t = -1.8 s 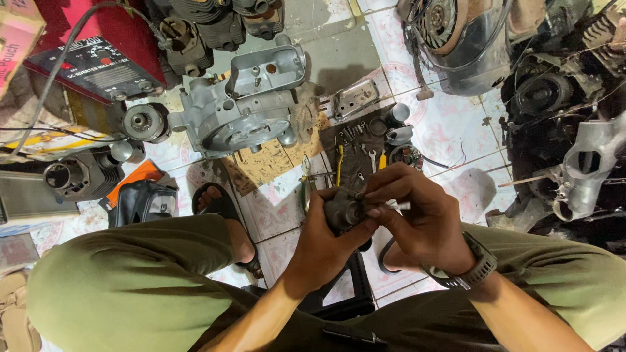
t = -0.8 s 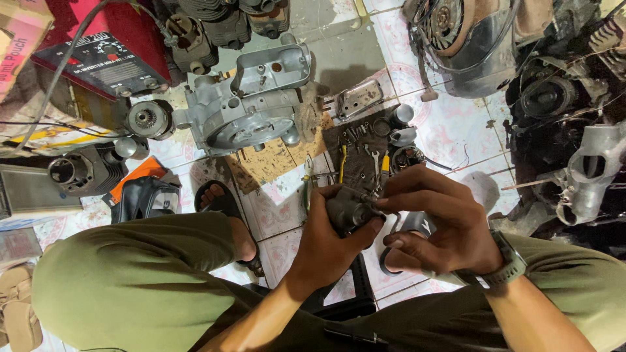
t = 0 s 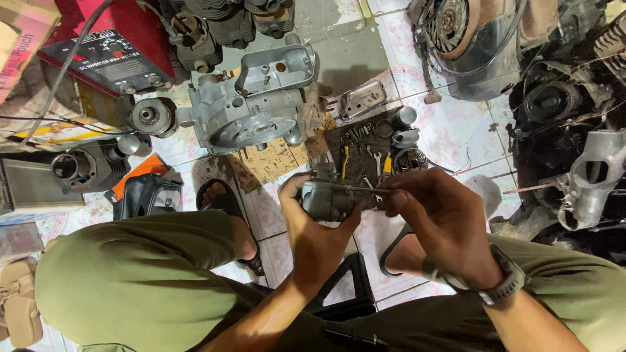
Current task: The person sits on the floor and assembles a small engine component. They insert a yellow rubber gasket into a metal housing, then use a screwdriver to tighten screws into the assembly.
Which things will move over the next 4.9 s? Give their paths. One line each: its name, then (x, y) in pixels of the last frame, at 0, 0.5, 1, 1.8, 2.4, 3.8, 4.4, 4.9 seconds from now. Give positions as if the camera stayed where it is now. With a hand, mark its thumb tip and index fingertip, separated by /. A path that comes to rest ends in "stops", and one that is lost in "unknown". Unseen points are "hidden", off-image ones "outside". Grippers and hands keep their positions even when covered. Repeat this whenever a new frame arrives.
grey metal carburetor: (327, 198) (327, 198) (319, 194) (319, 197) (317, 192) (338, 204) stops
thin metal hex key: (373, 191) (382, 195) (374, 190) (372, 195) (366, 192) (385, 208) (389, 212) (385, 206)
left hand: (359, 208)/(306, 179) (360, 207)/(307, 178) (352, 202)/(298, 174) (344, 205)/(301, 178) (352, 205)/(301, 171) (371, 221)/(332, 179) (373, 221)/(337, 188) (368, 215)/(325, 183)
right hand: (397, 198)/(390, 186) (408, 181)/(400, 178) (396, 198)/(399, 176) (396, 193)/(390, 227) (391, 216)/(378, 199) (398, 216)/(394, 204) (409, 227)/(401, 214) (413, 211)/(398, 208)

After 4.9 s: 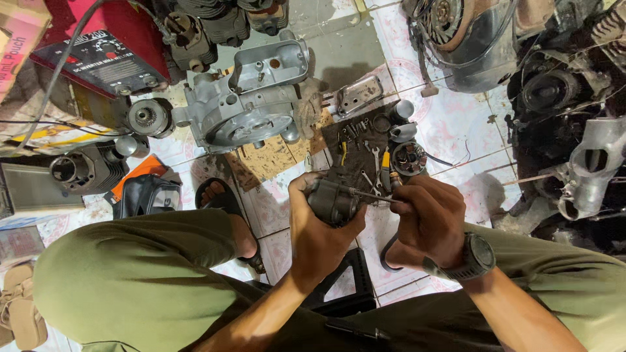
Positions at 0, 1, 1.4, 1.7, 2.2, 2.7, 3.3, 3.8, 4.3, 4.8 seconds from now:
grey metal carburetor: (334, 199) (334, 195) (338, 198) (338, 200) (339, 200) (346, 197) (349, 205) stops
thin metal hex key: (379, 198) (382, 192) (385, 200) (387, 201) (388, 202) (409, 190) (423, 192) (416, 188) (413, 191) (407, 185)
left hand: (364, 208)/(320, 177) (371, 206)/(323, 175) (372, 211)/(328, 179) (382, 215)/(336, 181) (382, 214)/(335, 181) (353, 198)/(331, 180) (324, 182)/(352, 177) (326, 189)/(357, 180) (327, 185)/(357, 177) (321, 184)/(357, 180)
right hand: (407, 202)/(393, 199) (400, 194)/(386, 188) (401, 203)/(389, 200) (405, 203)/(397, 207) (409, 199)/(398, 210) (438, 191)/(424, 206) (459, 173)/(457, 202) (416, 190)/(433, 195) (415, 192)/(443, 201) (409, 184)/(410, 177)

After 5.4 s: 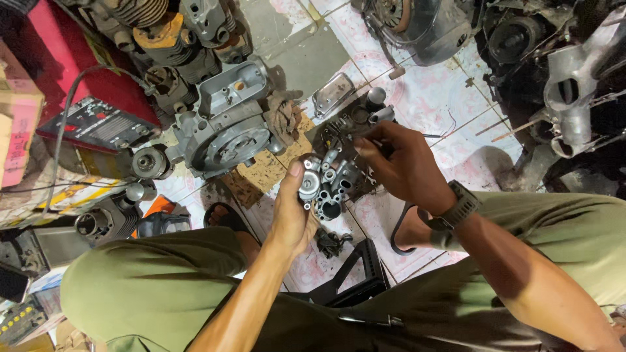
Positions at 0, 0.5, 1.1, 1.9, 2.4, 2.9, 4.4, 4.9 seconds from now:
grey metal carburetor: (326, 186) (331, 187) (329, 186) (329, 180) (335, 173) (336, 176) (342, 206) (339, 199)
thin metal hex key: (360, 150) (371, 143) (369, 141) (361, 148) (369, 141) (370, 139) (358, 170) (360, 158)
left hand: (296, 166)/(327, 162) (306, 167)/(325, 161) (304, 168)/(322, 165) (301, 166)/(324, 162) (309, 145)/(324, 142) (306, 153)/(318, 152) (316, 194)/(324, 196) (311, 184)/(317, 187)
right hand: (358, 138)/(361, 143) (370, 138)/(373, 144) (370, 132)/(371, 140) (358, 143)/(358, 147) (373, 120)/(369, 137) (373, 119)/(370, 134) (357, 164)/(361, 181) (363, 142)/(368, 161)

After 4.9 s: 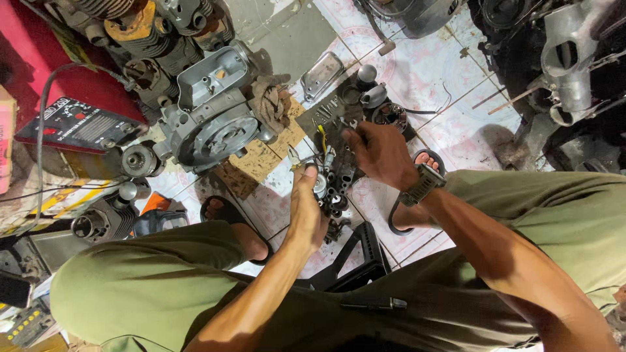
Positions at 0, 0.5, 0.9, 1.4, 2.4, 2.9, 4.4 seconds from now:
grey metal carburetor: (331, 187) (318, 183) (325, 182) (325, 183) (320, 189) (320, 189) (310, 186)
left hand: (300, 173)/(308, 176) (292, 170)/(302, 173) (301, 170)/(310, 168) (297, 174)/(307, 172) (285, 170)/(320, 166) (288, 167)/(322, 167) (278, 159)/(318, 160)
right hand: (350, 127)/(357, 146) (344, 129)/(352, 137) (338, 141)/(338, 152) (337, 127)/(344, 143) (338, 146)/(342, 157) (341, 141)/(341, 152) (353, 143)/(338, 139)

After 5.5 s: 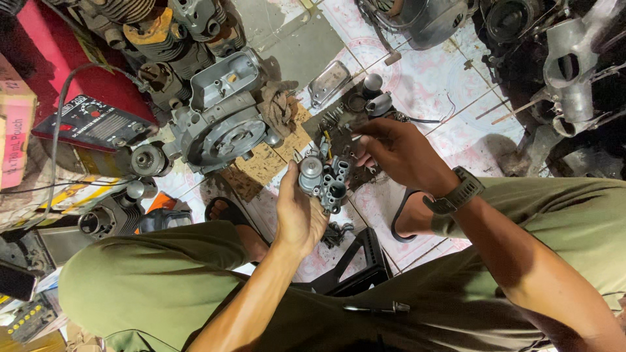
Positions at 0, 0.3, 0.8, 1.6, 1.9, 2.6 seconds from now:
grey metal carburetor: (322, 180) (323, 177) (325, 177) (342, 157) (365, 124) (352, 138)
thin metal hex key: (356, 146) (356, 145) (357, 156) (367, 173) (361, 156) hidden
left hand: (289, 161)/(328, 159) (293, 162)/(327, 160) (293, 160)/(326, 159) (311, 147)/(329, 146) (274, 128)/(294, 123) (227, 141)/(248, 138)
right hand: (362, 140)/(353, 135) (363, 139)/(353, 134) (364, 144)/(355, 135) (348, 182)/(355, 146) (364, 151)/(381, 118) (347, 156)/(363, 136)

